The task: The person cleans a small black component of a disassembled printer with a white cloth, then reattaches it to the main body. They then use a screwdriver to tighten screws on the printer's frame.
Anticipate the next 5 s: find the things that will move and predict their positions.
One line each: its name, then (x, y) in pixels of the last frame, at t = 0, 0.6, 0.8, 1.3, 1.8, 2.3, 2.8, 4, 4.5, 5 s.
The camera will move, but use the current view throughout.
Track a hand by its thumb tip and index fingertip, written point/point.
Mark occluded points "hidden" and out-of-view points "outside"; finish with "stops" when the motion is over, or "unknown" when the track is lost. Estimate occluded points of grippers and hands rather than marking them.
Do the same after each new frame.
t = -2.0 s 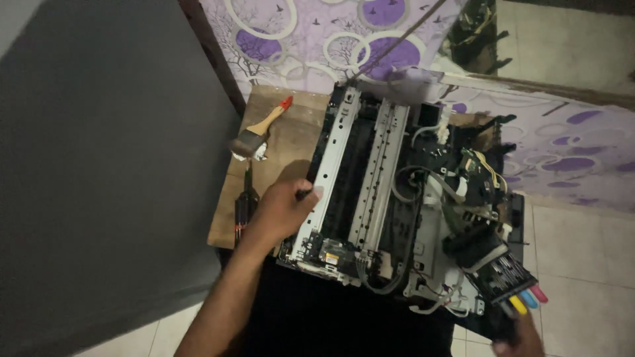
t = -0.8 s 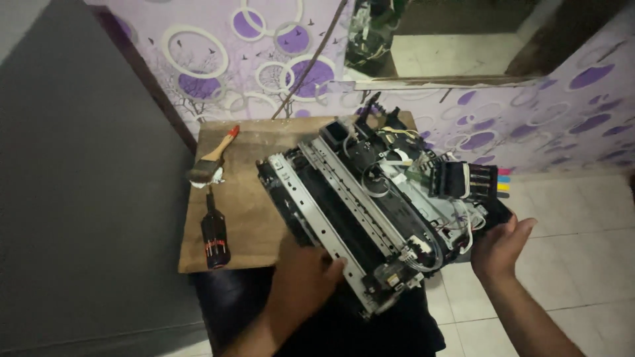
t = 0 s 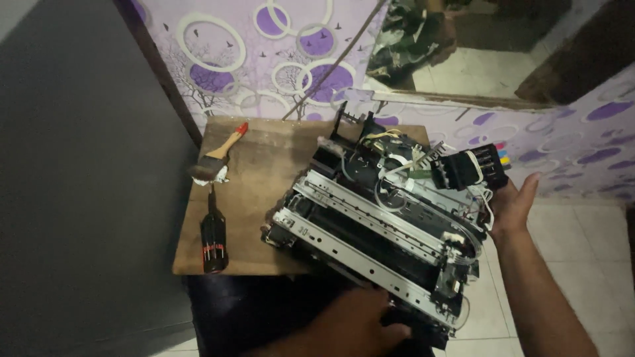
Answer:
disassembled printer chassis: (385, 218) (387, 216) (387, 219) (395, 217) (393, 217) (392, 216) (390, 213) (392, 215) (392, 217) (411, 238)
left hand: (406, 333)/(404, 297) (281, 224)/(271, 206) (286, 223)/(274, 209) (308, 282)/(308, 273) (308, 293)/(308, 285) (311, 299)/(310, 282) (309, 294)/(305, 281) (282, 223)/(275, 206) (288, 150)/(295, 156) (298, 177)/(302, 168)
right hand: (538, 179)/(484, 165) (496, 295)/(478, 284) (469, 301)/(462, 286) (552, 304)/(504, 262) unknown

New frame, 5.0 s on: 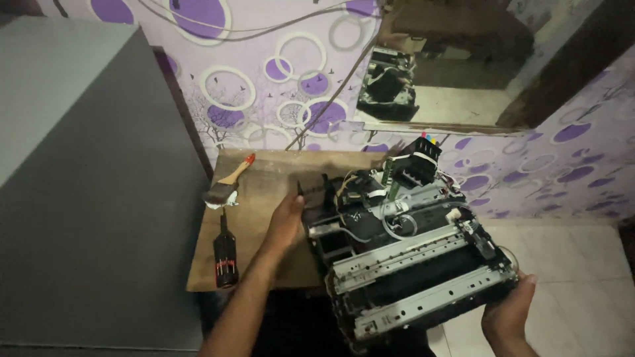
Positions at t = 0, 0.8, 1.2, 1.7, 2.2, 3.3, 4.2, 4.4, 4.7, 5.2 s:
disassembled printer chassis: (405, 246) (387, 243) (370, 232) (358, 232) (343, 218) (336, 192) (340, 197) stops
small metal bracket: (369, 326) (369, 326) (369, 326) (369, 326) (369, 326) (369, 326) (369, 326) (369, 326) (416, 250) (416, 246)
left hand: (301, 193)/(304, 188) (281, 217)/(287, 226) (268, 257)/(274, 261) (262, 304)/(254, 313) (269, 313)/(275, 302) (269, 290)/(269, 290) (276, 287)/(281, 281) (275, 289)/(279, 282) stops
right hand: (532, 275)/(505, 258) (518, 241)/(483, 236) (489, 195)/(459, 193) (463, 167)/(441, 163) (431, 146)/(408, 144) (451, 246)/(443, 203) (446, 245)/(433, 213) (424, 253)/(422, 237) (423, 257)/(415, 247) (422, 250)/(419, 252)

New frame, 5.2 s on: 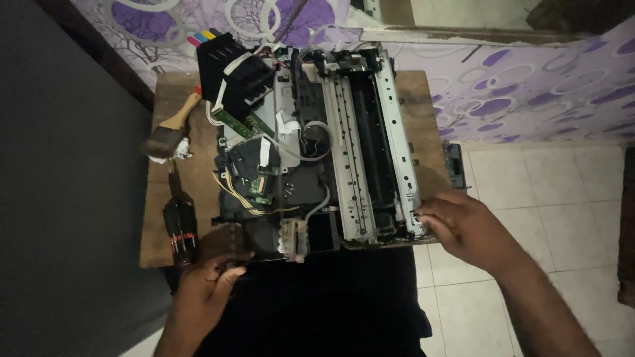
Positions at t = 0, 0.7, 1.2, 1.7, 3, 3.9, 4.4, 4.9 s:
black and red screwdriver: (181, 222) (181, 222) (181, 222) (179, 218) (285, 297) (267, 277) (267, 278) (260, 283)
small metal bracket: (418, 215) (316, 188) (301, 183) stops
left hand: (241, 267)/(247, 254) (248, 265)/(245, 260) (200, 271)/(199, 252) (190, 231)/(166, 218) (265, 282)/(297, 257) (263, 290)/(273, 242) (252, 277)/(268, 252) (279, 312)/(253, 262)
right hand: (425, 219)/(420, 218) (319, 188)/(321, 189) (451, 188)/(455, 178) (458, 189)/(456, 169) (281, 321)/(256, 280) (250, 345)/(243, 235) (289, 312)/(289, 310) (275, 320)/(286, 314)

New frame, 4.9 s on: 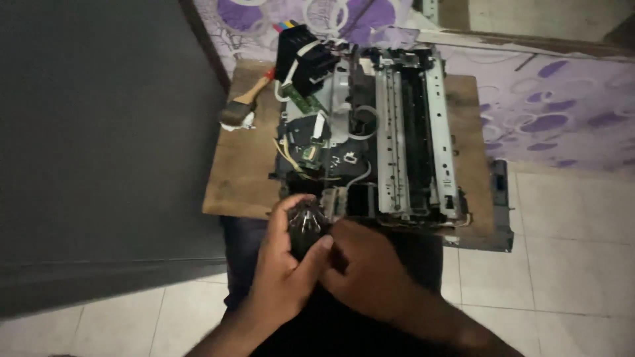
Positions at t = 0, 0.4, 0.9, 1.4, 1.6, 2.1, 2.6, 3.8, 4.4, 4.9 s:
black and red screwdriver: (308, 230) (293, 247) (341, 222) (403, 198) (422, 186) (559, 161) (552, 165) (472, 152) (461, 148) (461, 151)
left hand: (327, 240)/(310, 200) (301, 268)/(316, 223) (347, 225)/(364, 192) (393, 172)/(403, 151) (407, 177)/(433, 160) (343, 188)/(359, 162) (379, 197)/(384, 166) (424, 179)/(431, 176) (420, 181)/(423, 178) (418, 183)/(423, 178)
right hand: (320, 255)/(329, 252) (358, 257)/(360, 263) (427, 204)/(441, 168) (410, 207)/(417, 176) (421, 210)/(431, 173) (596, 180)/(585, 148) (571, 164)/(578, 146) (439, 166)/(460, 128) (436, 156)/(455, 127) (434, 162)/(455, 129)

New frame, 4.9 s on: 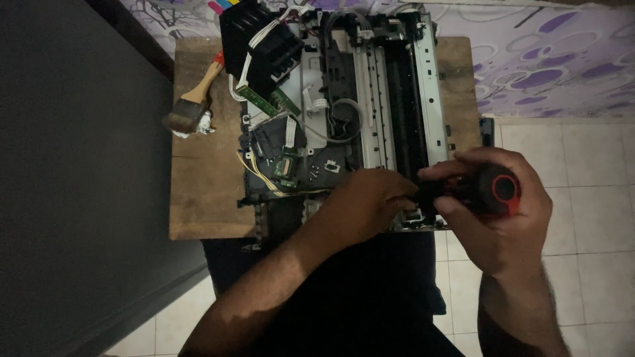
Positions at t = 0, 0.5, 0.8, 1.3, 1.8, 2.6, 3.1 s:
black and red screwdriver: (470, 191) (474, 205) (471, 201) (473, 194) (487, 191) (476, 188) (487, 196)
left hand: (414, 205)/(418, 196) (414, 213)/(423, 197) (419, 212)/(412, 201) (421, 212)/(416, 200) (422, 215)/(418, 200) (413, 212)/(416, 195) (421, 216)/(420, 192)
right hand: (435, 200)/(461, 159) (485, 208)/(482, 195) (463, 229)/(496, 151) (422, 198)/(475, 138) (449, 220)/(503, 129) (434, 233)/(498, 126) (437, 233)/(505, 128)

